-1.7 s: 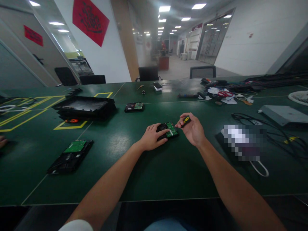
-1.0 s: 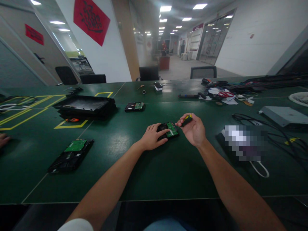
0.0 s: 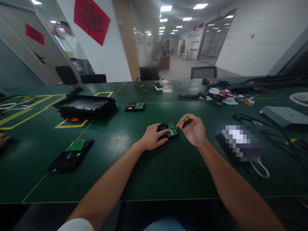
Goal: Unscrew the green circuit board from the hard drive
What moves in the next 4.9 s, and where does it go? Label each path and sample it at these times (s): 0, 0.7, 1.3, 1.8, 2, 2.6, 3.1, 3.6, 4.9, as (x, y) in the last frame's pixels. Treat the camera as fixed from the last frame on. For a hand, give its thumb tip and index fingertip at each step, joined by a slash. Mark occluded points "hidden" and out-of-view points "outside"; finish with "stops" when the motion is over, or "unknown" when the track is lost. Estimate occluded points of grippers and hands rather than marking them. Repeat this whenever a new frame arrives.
right hand: (192, 114)/(186, 119) (190, 114)/(184, 119) (185, 115)/(179, 118) (184, 116)/(182, 120) (187, 114)/(181, 117) (187, 114)/(181, 118) (185, 115)/(181, 119) (186, 114)/(180, 118) (189, 113)/(180, 118)

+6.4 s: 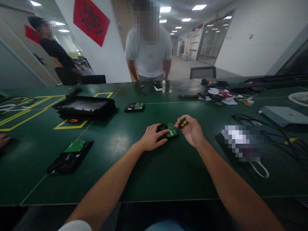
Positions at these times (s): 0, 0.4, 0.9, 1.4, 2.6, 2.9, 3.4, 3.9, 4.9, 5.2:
right hand: (187, 115)/(183, 119) (190, 113)/(181, 118) (190, 113)/(182, 118) (188, 115)/(183, 119) (186, 116)/(183, 119) (190, 113)/(180, 118) (186, 116)/(182, 119) (186, 116)/(182, 120) (183, 116)/(185, 114) (182, 115)/(182, 113)

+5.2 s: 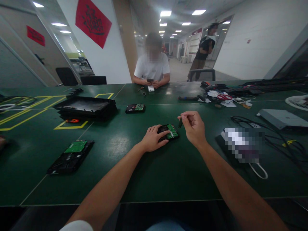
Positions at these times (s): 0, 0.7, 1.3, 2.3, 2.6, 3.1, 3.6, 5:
black and yellow screwdriver: (180, 123) (180, 117) (183, 118) stops
right hand: (183, 117)/(183, 115) (176, 118)/(178, 113) (180, 120)/(184, 111) stops

